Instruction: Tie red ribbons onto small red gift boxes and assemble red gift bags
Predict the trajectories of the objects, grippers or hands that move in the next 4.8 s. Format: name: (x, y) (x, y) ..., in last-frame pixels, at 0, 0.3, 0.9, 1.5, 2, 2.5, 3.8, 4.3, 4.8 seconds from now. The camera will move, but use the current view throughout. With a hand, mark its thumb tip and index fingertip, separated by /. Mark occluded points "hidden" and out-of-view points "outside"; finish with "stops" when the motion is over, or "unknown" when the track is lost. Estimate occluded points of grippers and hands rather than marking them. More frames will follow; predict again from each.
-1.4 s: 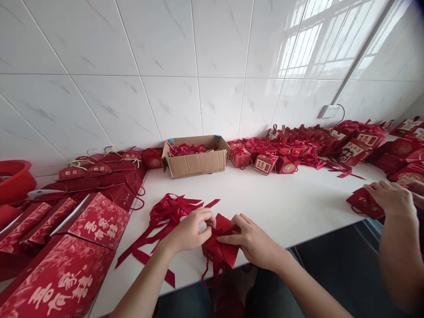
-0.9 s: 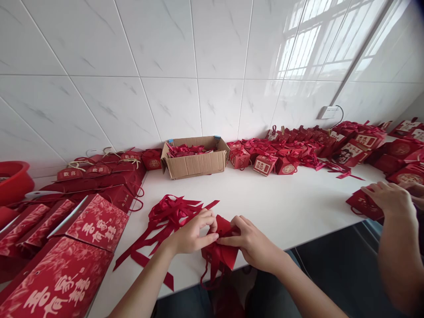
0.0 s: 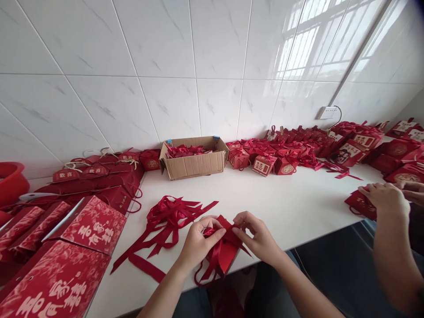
small red gift box: (223, 247) (224, 249) (225, 254) (227, 259) (260, 173) stops
small red gift box: (150, 160) (150, 160) (150, 160) (150, 160) (150, 160) (150, 160) (146, 156) (170, 150) (240, 195)
red satin ribbon: (222, 237) (225, 239) (225, 242) (226, 249) (263, 164) stops
left hand: (225, 228)/(216, 236) (227, 233)/(218, 241) (227, 236)/(204, 242) (229, 247)/(214, 247) (187, 232)/(174, 213) (124, 222)/(105, 217) (140, 141)/(137, 141) (148, 120)/(144, 121) (181, 225)/(180, 220)
right hand: (235, 229)/(235, 226) (236, 225)/(241, 224) (238, 226)/(244, 225) (252, 286)/(234, 220) (253, 210)/(266, 197) (252, 221)/(257, 210) (251, 218)/(254, 209) stops

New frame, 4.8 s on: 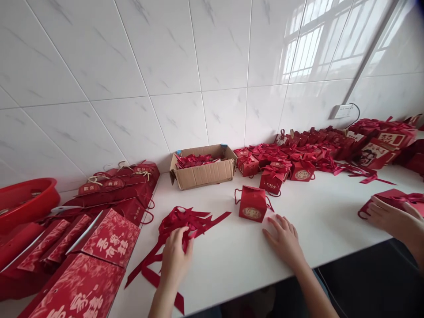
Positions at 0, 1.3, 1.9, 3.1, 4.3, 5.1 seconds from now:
small red gift box: (252, 204) (255, 203) (263, 209) (235, 257) (233, 256) (233, 264)
red satin ribbon: hidden (338, 301) (327, 314) (253, 255) (285, 262) (229, 247)
left hand: (192, 237)/(191, 232) (246, 190)/(246, 182) (259, 192)/(258, 188) (226, 249)/(238, 242) (220, 243)/(218, 233) (216, 242)/(212, 229)
right hand: (267, 229)/(269, 219) (360, 276)/(351, 288) (345, 280)/(339, 294) (246, 249)/(257, 271) (354, 263)/(348, 264) (226, 237)/(230, 252)

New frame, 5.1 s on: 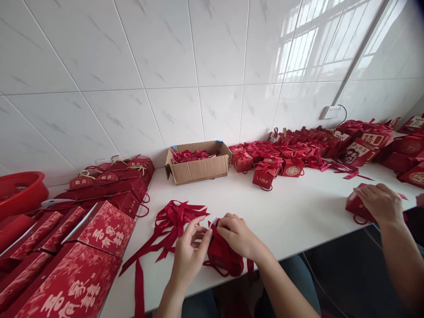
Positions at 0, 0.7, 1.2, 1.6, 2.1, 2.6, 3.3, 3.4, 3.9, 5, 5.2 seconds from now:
small red gift box: (225, 249) (226, 244) (226, 244) (226, 244) (226, 244) (222, 244) (232, 244) (232, 243) (231, 248) stops
red satin ribbon: (222, 235) (219, 232) (234, 237) (227, 239) (231, 238) (229, 239) (232, 233) stops
left hand: (210, 230)/(206, 219) (183, 223)/(179, 220) (215, 226)/(203, 237) (209, 227)/(197, 232) (209, 228)/(203, 230) (203, 240)/(202, 256) (191, 225)/(191, 227) (189, 225)/(189, 228) (178, 231)/(177, 236) (213, 192)/(219, 184) (218, 196)/(225, 189)
right hand: (219, 226)/(223, 239) (253, 224)/(251, 228) (250, 243)/(258, 258) (254, 267)/(256, 247) (255, 239)/(252, 254) (248, 265)/(236, 265) (280, 228)/(280, 227) (282, 227)/(283, 228) (277, 222)/(274, 223) (251, 188)/(249, 202) (255, 187)/(252, 200)

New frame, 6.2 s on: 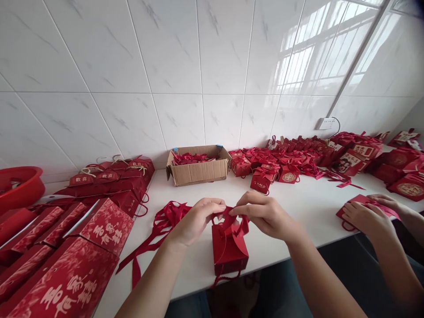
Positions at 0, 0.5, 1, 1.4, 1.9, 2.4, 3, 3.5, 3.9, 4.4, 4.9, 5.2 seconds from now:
red satin ribbon: (229, 216) (233, 205) (224, 237) (224, 237) (225, 239) (227, 240) (227, 238) (227, 236) (227, 234) (227, 231) (224, 234) (225, 236)
left hand: (226, 207)/(223, 222) (214, 212)/(216, 209) (182, 252)/(178, 257) (215, 240)/(208, 234) (221, 240)/(218, 245) (223, 244)/(219, 245) (225, 238)/(219, 223) (219, 227)/(218, 226) (216, 234)/(214, 247) (221, 228)/(224, 227) (209, 232)/(208, 230) (212, 233)/(209, 246)
right hand: (245, 211)/(228, 217) (263, 206)/(251, 203) (274, 232)/(275, 222) (231, 245)/(231, 231) (235, 234)/(249, 246) (243, 237)/(241, 240) (231, 234)/(226, 234) (228, 237)/(227, 243) (232, 230)/(225, 240) (232, 235)/(226, 227) (228, 233)/(225, 239) (229, 235)/(226, 243)

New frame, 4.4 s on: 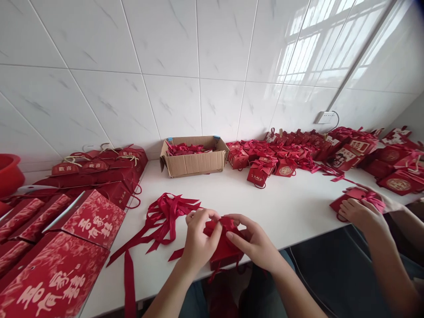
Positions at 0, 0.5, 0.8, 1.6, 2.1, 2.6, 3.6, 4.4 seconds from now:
red satin ribbon: (224, 225) (221, 228) (222, 230) (224, 224) (223, 226) (223, 226) (227, 233) (225, 239)
left hand: (218, 222)/(220, 221) (205, 225)/(203, 224) (208, 226)/(205, 239) (224, 205)/(223, 207) (220, 237)/(217, 235) (214, 233)/(218, 236) (220, 231)/(221, 234) (219, 234)/(225, 236)
right hand: (229, 229)/(222, 222) (224, 227)/(221, 232) (225, 230)/(222, 237) (226, 227)/(227, 243) (227, 227)/(230, 224) (230, 232)/(222, 232) stops

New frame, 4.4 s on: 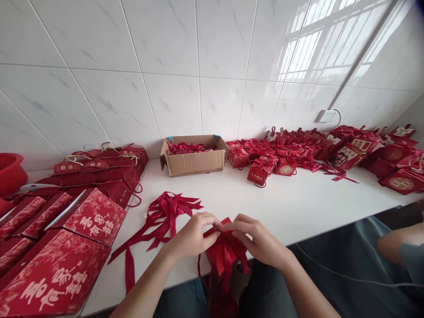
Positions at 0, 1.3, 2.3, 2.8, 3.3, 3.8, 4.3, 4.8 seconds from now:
small red gift box: (224, 248) (225, 248) (224, 247) (224, 248) (229, 246) (232, 241) (233, 238) (250, 200)
red satin ribbon: (224, 238) (225, 239) (227, 238) (230, 240) (233, 237) (234, 234) (233, 235) (251, 194)
left hand: (218, 232)/(224, 235) (219, 241)/(218, 240) (223, 226)/(212, 235) (228, 235)/(210, 238) (230, 228)/(210, 235) (231, 232)/(226, 232) (230, 232)/(216, 233) (235, 198)/(229, 189)
right hand: (235, 231)/(221, 230) (238, 243)/(217, 245) (237, 226)/(235, 227) (237, 222)/(244, 227) (239, 218)/(246, 223) (242, 217)/(248, 222) (241, 222)/(247, 229) (248, 212)/(260, 190)

